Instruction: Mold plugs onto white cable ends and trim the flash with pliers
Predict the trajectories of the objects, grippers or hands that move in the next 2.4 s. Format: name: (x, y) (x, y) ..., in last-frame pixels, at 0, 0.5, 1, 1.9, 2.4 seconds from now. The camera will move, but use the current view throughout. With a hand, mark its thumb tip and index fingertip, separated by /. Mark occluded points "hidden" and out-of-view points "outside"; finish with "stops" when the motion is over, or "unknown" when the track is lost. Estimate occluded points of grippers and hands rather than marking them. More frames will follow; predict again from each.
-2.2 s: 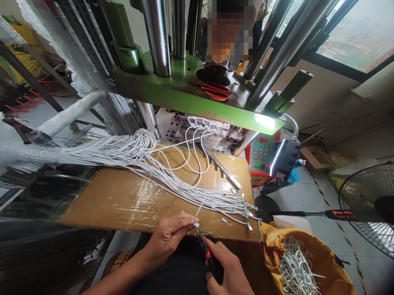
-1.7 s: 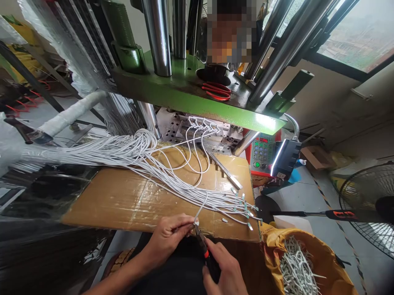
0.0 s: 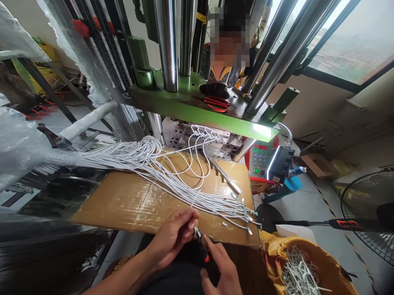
black and red cutting pliers: (208, 258) (216, 279) (233, 266) (222, 231) (216, 243)
white cable with plug: (195, 202) (190, 221) (187, 207) (191, 206) (191, 202)
left hand: (194, 209)/(197, 218) (195, 268)/outside (192, 207)/(196, 216) (206, 223)/(201, 225) (202, 221)/(200, 221)
right hand: (206, 273)/(201, 237) (217, 273)/(220, 249) (225, 279)/(225, 257) (208, 232)/(212, 224) (214, 246)/(212, 224)

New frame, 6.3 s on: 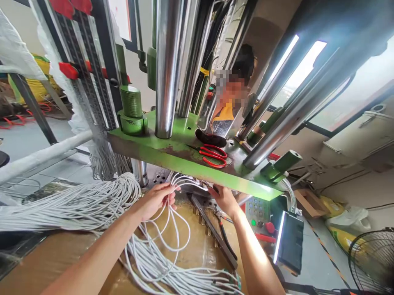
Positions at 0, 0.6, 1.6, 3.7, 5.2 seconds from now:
black and red cutting pliers: (226, 236) (226, 236) (226, 236) (226, 236) (232, 228)
bunch of white cables with molded plugs: (169, 198) (182, 251) (175, 265) hidden hidden
metal plug holder bar: (200, 184) (208, 230) hidden (191, 223) (191, 223)
left hand: (179, 187)/(180, 191) (191, 244)/(184, 251) (187, 258)/(177, 265) unknown
right hand: (211, 187)/(213, 189) (230, 260)/(228, 278) unknown

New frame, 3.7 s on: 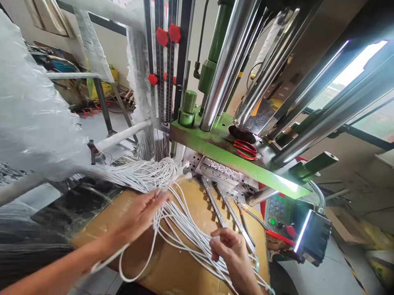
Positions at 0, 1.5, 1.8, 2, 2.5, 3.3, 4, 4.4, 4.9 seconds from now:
black and red cutting pliers: (248, 219) (252, 218) outside outside outside outside outside outside outside
white cable with plug: hidden hidden hidden (154, 283) (154, 290) (154, 273) (144, 270) (144, 274) (140, 271)
right hand: (209, 240)/(210, 239) (250, 224)/(251, 213) outside/(259, 284) outside outside outside/(229, 294) outside/(221, 294) outside outside

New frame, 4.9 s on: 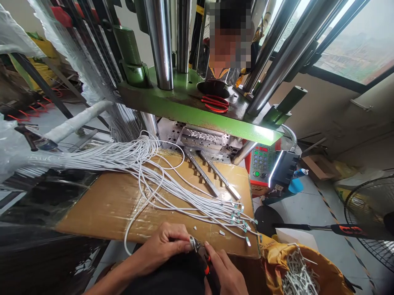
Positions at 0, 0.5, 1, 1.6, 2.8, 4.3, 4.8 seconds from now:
black and red cutting pliers: (208, 266) (207, 264) (207, 268) (207, 269) (203, 274) (213, 256) (194, 269)
white cable with plug: (127, 234) (129, 234) (127, 236) (127, 235) (137, 231) (138, 225) (136, 230)
left hand: (194, 246)/(191, 257) (192, 240)/(195, 243) (192, 245)/(193, 250) (190, 247)/(194, 251) unknown
right hand: (211, 281)/(204, 244) (209, 280)/(203, 242) (212, 277)/(206, 246) (213, 285)/(204, 243) (192, 286)/(192, 260) (199, 261)/(202, 245) (196, 274)/(193, 253)

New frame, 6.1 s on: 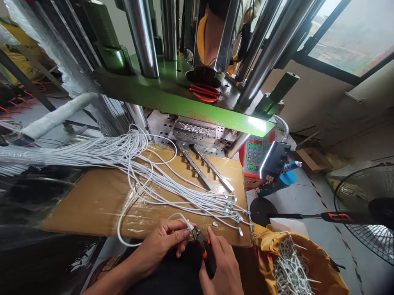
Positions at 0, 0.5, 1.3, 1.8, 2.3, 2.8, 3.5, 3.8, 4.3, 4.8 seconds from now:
black and red cutting pliers: (206, 252) (206, 257) (206, 258) (205, 259) (205, 262) (205, 262) (205, 264) (205, 264) (207, 259) (206, 262)
left hand: (193, 231)/(195, 239) (191, 236)/(192, 251) (191, 235)/(197, 244) (190, 237)/(191, 249) (190, 239)/(191, 252) (191, 237)/(196, 244) (183, 237)/(198, 229) (183, 237)/(197, 230) (190, 235)/(194, 242) (191, 237)/(196, 245)
right hand: (207, 266)/(207, 228) (210, 275)/(205, 233) (203, 271)/(194, 258) (207, 274)/(205, 234) (207, 276)/(203, 237) (205, 274)/(197, 244) (205, 280)/(196, 256) (207, 284)/(195, 258) (208, 273)/(201, 244) (206, 279)/(198, 246)

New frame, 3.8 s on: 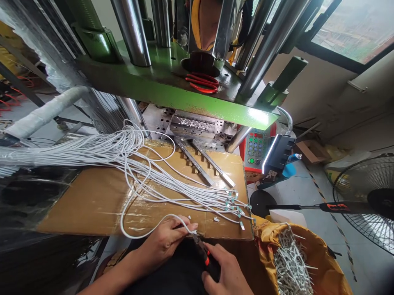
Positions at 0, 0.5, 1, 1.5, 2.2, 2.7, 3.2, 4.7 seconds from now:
black and red cutting pliers: (207, 258) (209, 253) (208, 256) (210, 258) (212, 254) (206, 265) (234, 272) (222, 248)
white cable with plug: (122, 222) (122, 222) (123, 221) (128, 220) (131, 217) (163, 207) (157, 201) (188, 210)
left hand: (184, 233)/(199, 226) (192, 231)/(196, 238) (193, 233)/(198, 241) (197, 233)/(200, 235) (195, 212)/(192, 226) (192, 244)/(187, 272) (184, 206)/(186, 217) (212, 235)/(207, 233)
right hand: (210, 277)/(198, 252) (210, 267)/(203, 239) (209, 272)/(200, 241) (209, 268)/(199, 245) (213, 267)/(208, 233) (198, 274)/(194, 253) (230, 283)/(226, 264) (214, 243)/(212, 239)

